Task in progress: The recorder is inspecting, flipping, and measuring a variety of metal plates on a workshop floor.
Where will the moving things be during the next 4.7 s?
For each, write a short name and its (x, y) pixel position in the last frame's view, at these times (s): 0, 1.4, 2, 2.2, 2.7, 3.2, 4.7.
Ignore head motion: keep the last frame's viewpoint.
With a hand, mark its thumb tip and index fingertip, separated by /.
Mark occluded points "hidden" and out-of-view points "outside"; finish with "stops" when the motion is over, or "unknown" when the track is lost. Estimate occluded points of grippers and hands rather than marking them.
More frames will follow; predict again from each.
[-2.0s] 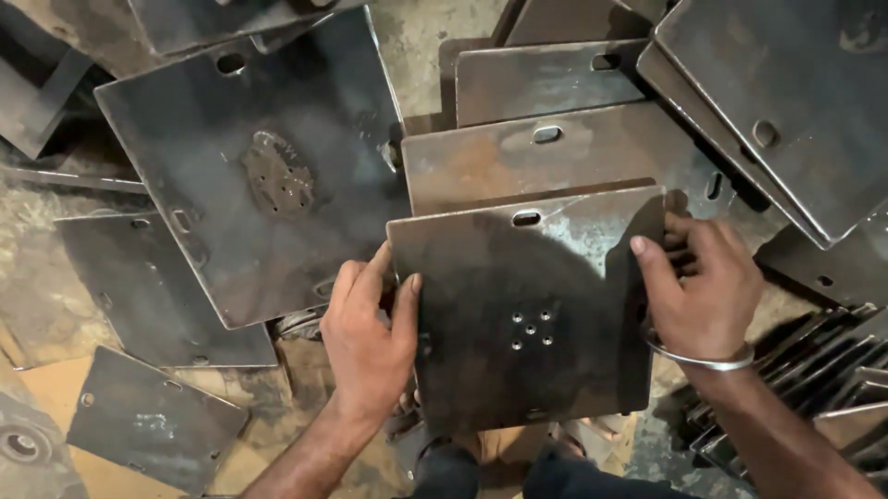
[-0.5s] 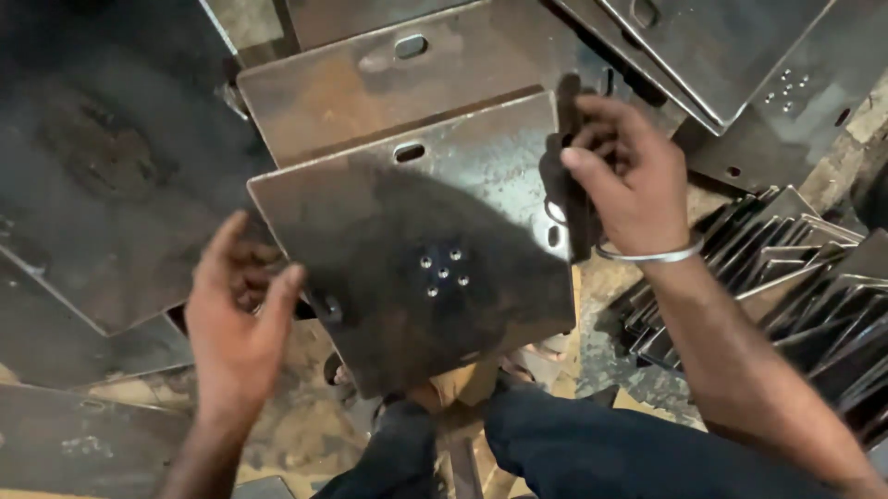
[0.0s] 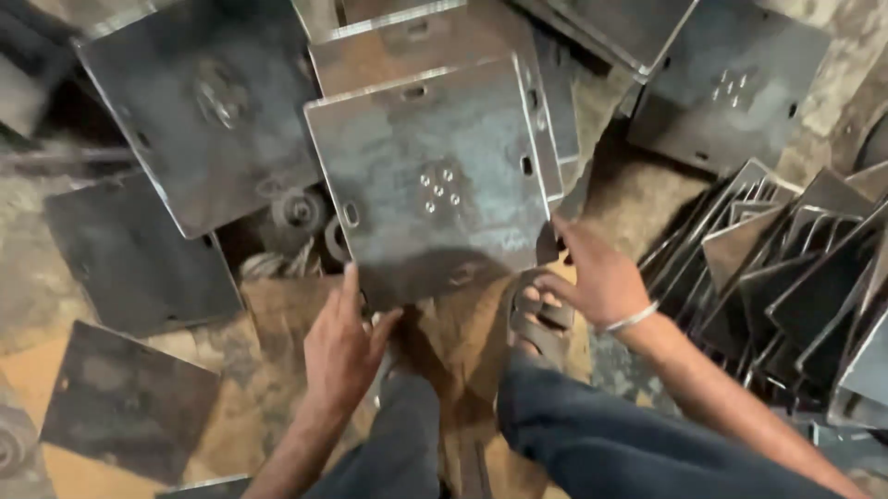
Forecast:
left hand: (393, 299)/(348, 245) (396, 299)/(369, 297) (400, 302)/(371, 296) (398, 301)/(369, 300) (392, 302)/(367, 304) stops
right hand: (537, 266)/(558, 201) (543, 261)/(557, 221) (548, 257)/(559, 224) stops

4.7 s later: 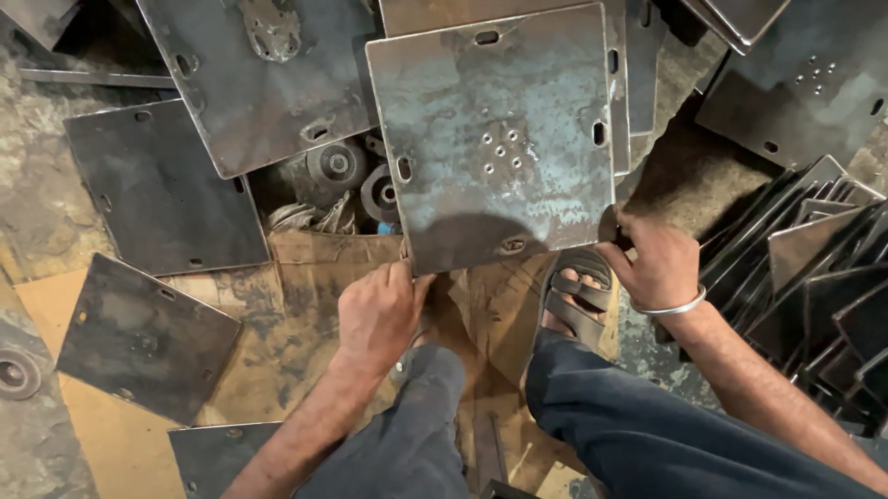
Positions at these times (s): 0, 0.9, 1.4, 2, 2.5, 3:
left hand: (432, 278)/(403, 286) (432, 280)/(401, 290) (432, 279)/(405, 287) (434, 278)/(406, 271) (436, 277)/(408, 247) (403, 170)/(382, 181)
right hand: (599, 246)/(617, 218) (598, 247)/(620, 215) (596, 245)/(620, 211) (595, 245)/(621, 208) (609, 169)/(623, 143) (604, 131)/(614, 122)

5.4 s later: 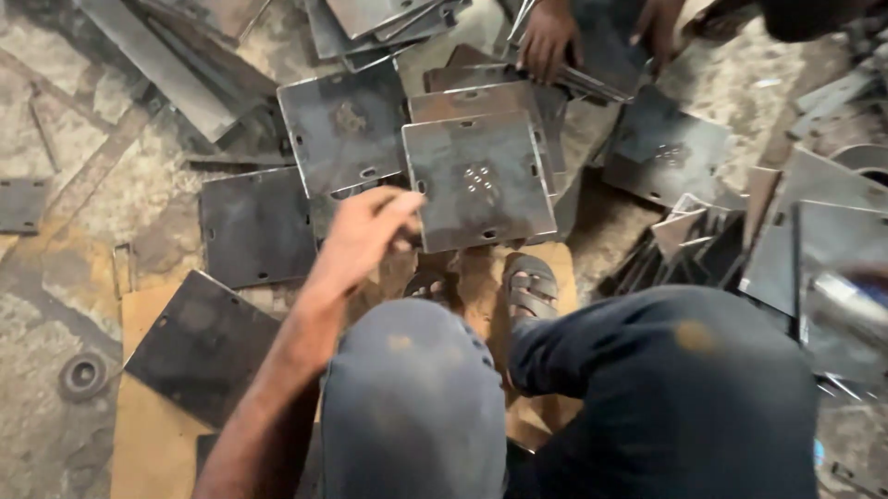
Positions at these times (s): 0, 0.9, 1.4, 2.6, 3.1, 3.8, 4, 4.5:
small white and blue tape measure: (846, 298) (612, 173) (613, 179) (580, 160) stops
left hand: (412, 199)/(420, 207) (401, 174)/(402, 182) (386, 181)/(391, 183) (400, 182)/(404, 184) stops
right hand: (856, 319)/(833, 292) (589, 185)/(594, 182) (591, 184)/(594, 186) (571, 168)/(575, 161) stops

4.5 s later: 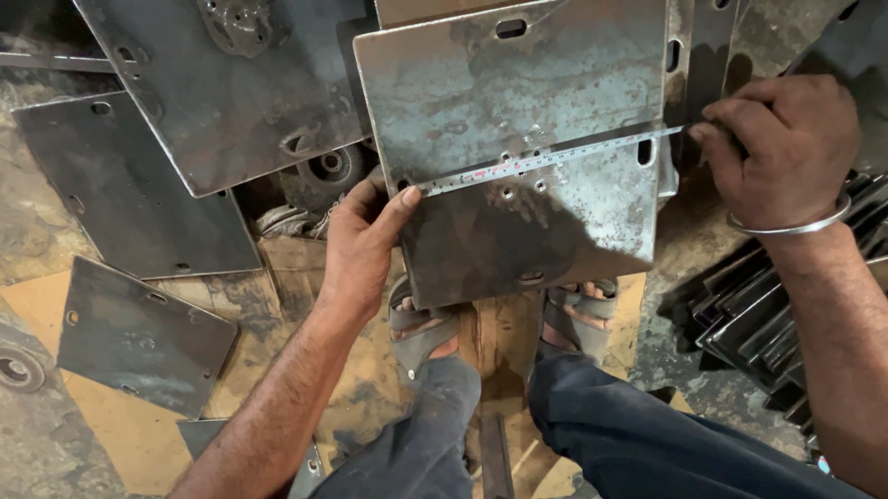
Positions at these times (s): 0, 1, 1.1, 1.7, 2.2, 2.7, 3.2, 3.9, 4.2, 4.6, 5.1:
small white and blue tape measure: (737, 139) (730, 143) (729, 143) (728, 143) (727, 144) (747, 152) (490, 337) (402, 245) (402, 248) (405, 243) (406, 242)
left hand: (412, 193)/(417, 188) (411, 193)/(415, 191) (411, 193)/(416, 187) (410, 194)/(415, 178) (411, 192)/(417, 189) (391, 194)/(378, 166) (501, 268)/(511, 259) (432, 249)/(409, 252) (434, 247)/(408, 251) (428, 241)/(403, 255) (416, 240)/(403, 256)
right hand: (716, 144)/(729, 133) (703, 147)/(725, 137) (698, 145)/(724, 137) (698, 146)/(725, 135) (697, 145)/(724, 137) (707, 146)/(723, 143) (517, 297)/(513, 293) (668, 199)/(671, 186) (647, 201)/(660, 186) (650, 195)/(664, 186) (654, 188)/(664, 187)

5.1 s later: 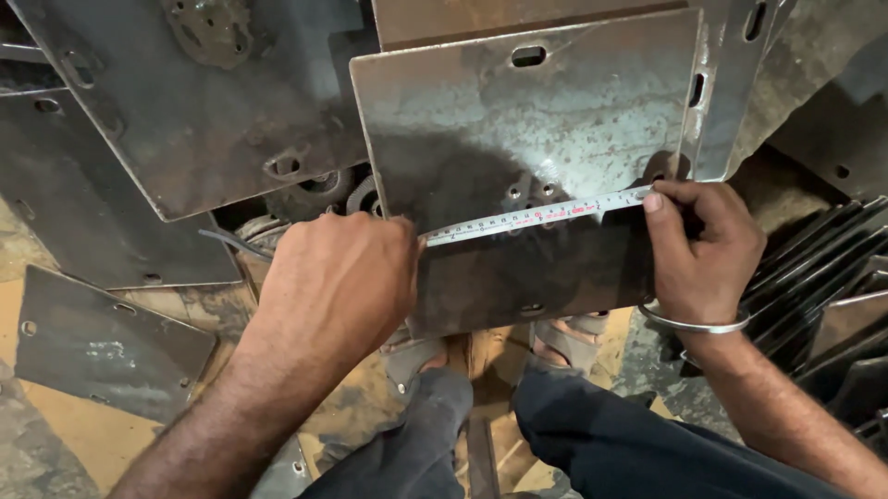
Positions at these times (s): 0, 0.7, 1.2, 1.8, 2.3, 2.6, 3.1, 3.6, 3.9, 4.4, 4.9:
square steel plate with five bright drilled holes: (531, 205) (531, 205) (531, 205) (531, 205) (531, 205) (531, 205) (531, 205) (531, 205) (531, 205) (536, 174) (525, 161)
small white and blue tape measure: (386, 252) (385, 255) (386, 254) (385, 252) (382, 249) (382, 258) (446, 352) hidden hidden hidden hidden
left hand: (397, 251)/(383, 267) (399, 251)/(383, 272) (398, 255)/(384, 268) (400, 248)/(385, 266) (398, 248)/(381, 265) (412, 256)/(380, 276) (446, 363)/(436, 347) (352, 273)/(334, 279) (368, 268)/(341, 259) (438, 297)/(390, 234) (432, 285)/(396, 248)
right hand: (654, 197)/(664, 195) (653, 195)/(661, 200) (655, 195)/(663, 200) (654, 197)/(662, 200) (550, 246)/(540, 221) (548, 276)/(565, 267) (550, 322)/(555, 267) (614, 279)/(628, 242) (620, 265)/(660, 219) (626, 259)/(661, 210) (625, 255)/(659, 209)

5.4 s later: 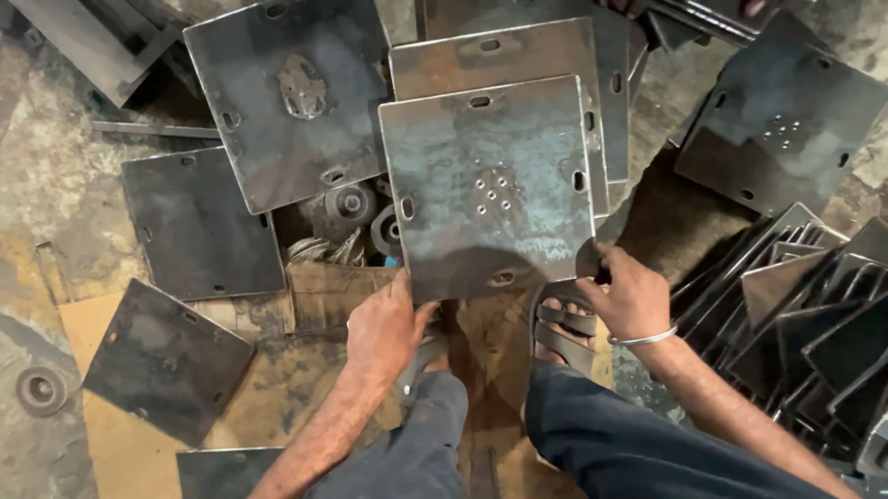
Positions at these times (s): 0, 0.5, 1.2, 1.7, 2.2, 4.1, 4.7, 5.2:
square steel plate with five bright drilled holes: (491, 195) (493, 205) (441, 244) (284, 20) outside stops
left hand: (434, 305)/(407, 271) (433, 278)/(420, 251) (392, 307)/(407, 302) (264, 99)/(280, 90) (327, 58)/(331, 98) unknown
right hand: (579, 281)/(597, 246) (576, 270)/(596, 255) (540, 302)/(552, 268) (564, 279)/(561, 261) (581, 276)/(592, 258) (694, 63)/(708, 67) (750, 79)/(761, 81) (742, 102)/(730, 120)

